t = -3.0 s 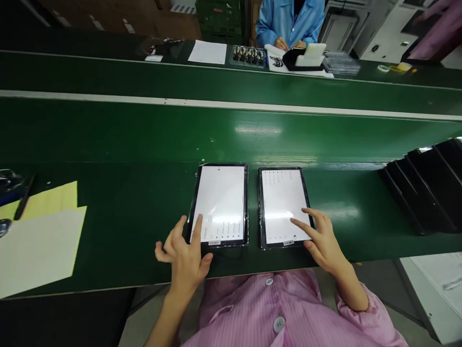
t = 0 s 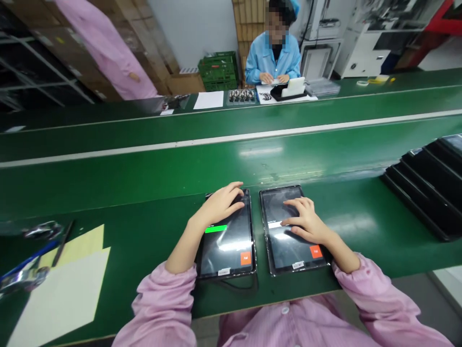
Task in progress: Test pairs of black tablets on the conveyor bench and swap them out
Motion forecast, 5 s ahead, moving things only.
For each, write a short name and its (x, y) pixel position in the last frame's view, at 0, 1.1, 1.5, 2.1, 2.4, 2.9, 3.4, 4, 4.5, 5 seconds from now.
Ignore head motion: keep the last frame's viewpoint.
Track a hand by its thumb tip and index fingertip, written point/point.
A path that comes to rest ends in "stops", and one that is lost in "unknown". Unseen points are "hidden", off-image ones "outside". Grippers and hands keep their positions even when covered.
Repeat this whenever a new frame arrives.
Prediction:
left hand: (243, 202)/(242, 199) (241, 199)/(239, 202) (236, 181)/(239, 192) (250, 184)/(244, 192) (248, 184)/(246, 193) (249, 186)/(249, 194) (254, 199)/(257, 199) (242, 195)/(245, 193) (235, 212)/(240, 200) (230, 186)/(229, 181)
right hand: (291, 228)/(281, 225) (311, 185)/(296, 187) (308, 185)/(295, 188) (309, 182)/(295, 184) (309, 182)/(296, 183) (305, 183)/(298, 191) (314, 182)/(298, 183) (303, 190)/(290, 194) unknown

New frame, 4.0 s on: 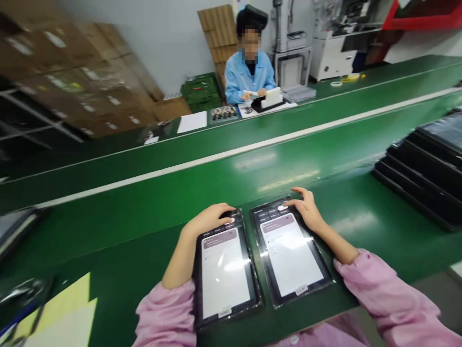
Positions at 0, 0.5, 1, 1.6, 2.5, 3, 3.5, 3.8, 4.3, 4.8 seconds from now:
left hand: (232, 217)/(236, 213) (228, 236)/(233, 221) (218, 210)/(217, 204) (237, 251)/(241, 211) (245, 226)/(246, 226) (242, 222)/(245, 224) (195, 242)/(212, 219) (209, 238)/(218, 220) (241, 222)/(245, 220) (243, 220)/(244, 222)

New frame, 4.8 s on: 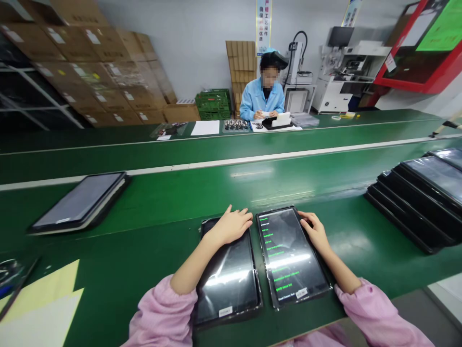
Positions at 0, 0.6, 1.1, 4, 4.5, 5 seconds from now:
black tablet: (227, 270) (228, 270) (227, 269) hidden hidden (407, 199)
black tablet: (292, 255) (293, 255) (291, 256) hidden hidden (408, 213)
stack of black tablets: (420, 198) (420, 198) (420, 198) (456, 183) outside (421, 180)
left hand: (251, 221)/(250, 225) (243, 223)/(250, 223) (241, 224)/(249, 222) unknown
right hand: (302, 220)/(297, 213) (301, 221)/(297, 214) (300, 219)/(298, 210) (383, 202)/(381, 192) (410, 198)/(411, 189) (406, 265)/(406, 250)

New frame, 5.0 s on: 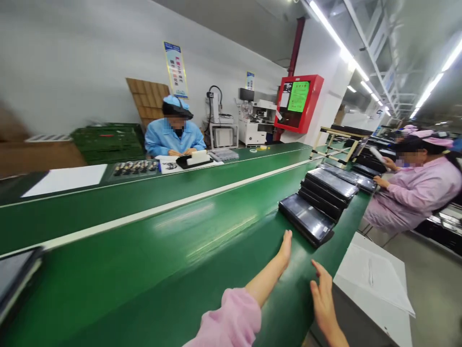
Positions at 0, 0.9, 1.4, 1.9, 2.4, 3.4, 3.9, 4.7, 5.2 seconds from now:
black tablet: (14, 278) outside (54, 301) outside (218, 343) (222, 327) stops
black tablet: hidden outside (69, 319) outside outside outside outside stops
left hand: (289, 229)/(287, 228) outside outside outside outside outside outside outside outside
right hand: (313, 279)/(311, 261) (39, 319)/(73, 289) (139, 288)/(142, 267) outside (267, 290)/(244, 285) (224, 282)/(220, 278) (220, 327)/(213, 344) (227, 324)/(224, 346) (223, 297)/(212, 295)

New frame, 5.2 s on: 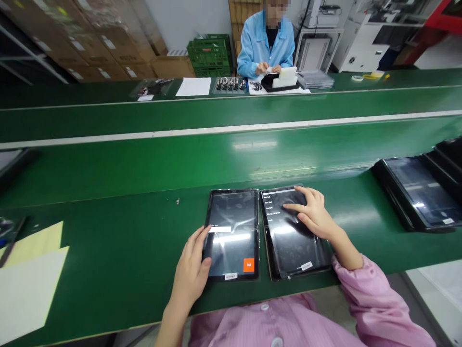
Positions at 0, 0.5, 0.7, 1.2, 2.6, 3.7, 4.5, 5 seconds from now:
black tablet: (231, 234) (231, 234) (231, 234) (231, 234) (224, 250) stops
left hand: (209, 257)/(209, 227) (210, 258)/(209, 228) (210, 258)/(209, 227) (213, 255)/(212, 228) (242, 197)/(239, 199) (254, 195)/(247, 205) (254, 204)/(257, 205) (243, 198)/(246, 192)
right hand: (297, 214)/(283, 207) (309, 218)/(290, 217) (297, 226)/(285, 232) (324, 208)/(302, 213) (313, 190)/(296, 189) (321, 185)/(302, 182) (310, 184)/(297, 188) (321, 183)/(300, 184)

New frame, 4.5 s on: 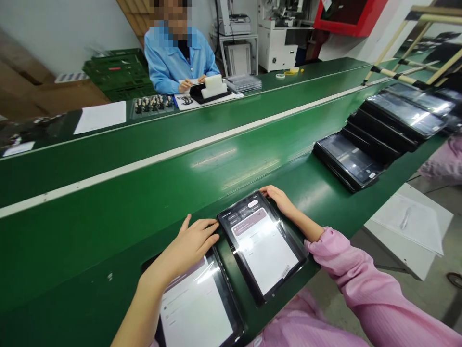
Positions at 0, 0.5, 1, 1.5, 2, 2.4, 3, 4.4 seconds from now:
black tablet: (261, 243) (262, 245) (270, 241) (270, 241) (269, 238) (269, 239) (271, 238) (262, 246)
left hand: (216, 233)/(222, 230) (204, 231)/(207, 219) (198, 241)/(204, 226) (184, 222)/(191, 210) (210, 268)/(214, 225) (215, 276)/(216, 223) (212, 252)/(217, 246) (147, 279)/(169, 243)
right hand: (266, 187)/(258, 194) (273, 184)/(259, 190) (270, 195)/(259, 200) (266, 193)/(264, 183) (271, 220)/(271, 190) (271, 224)/(270, 191) (275, 213)/(275, 204) (261, 268)/(252, 264)

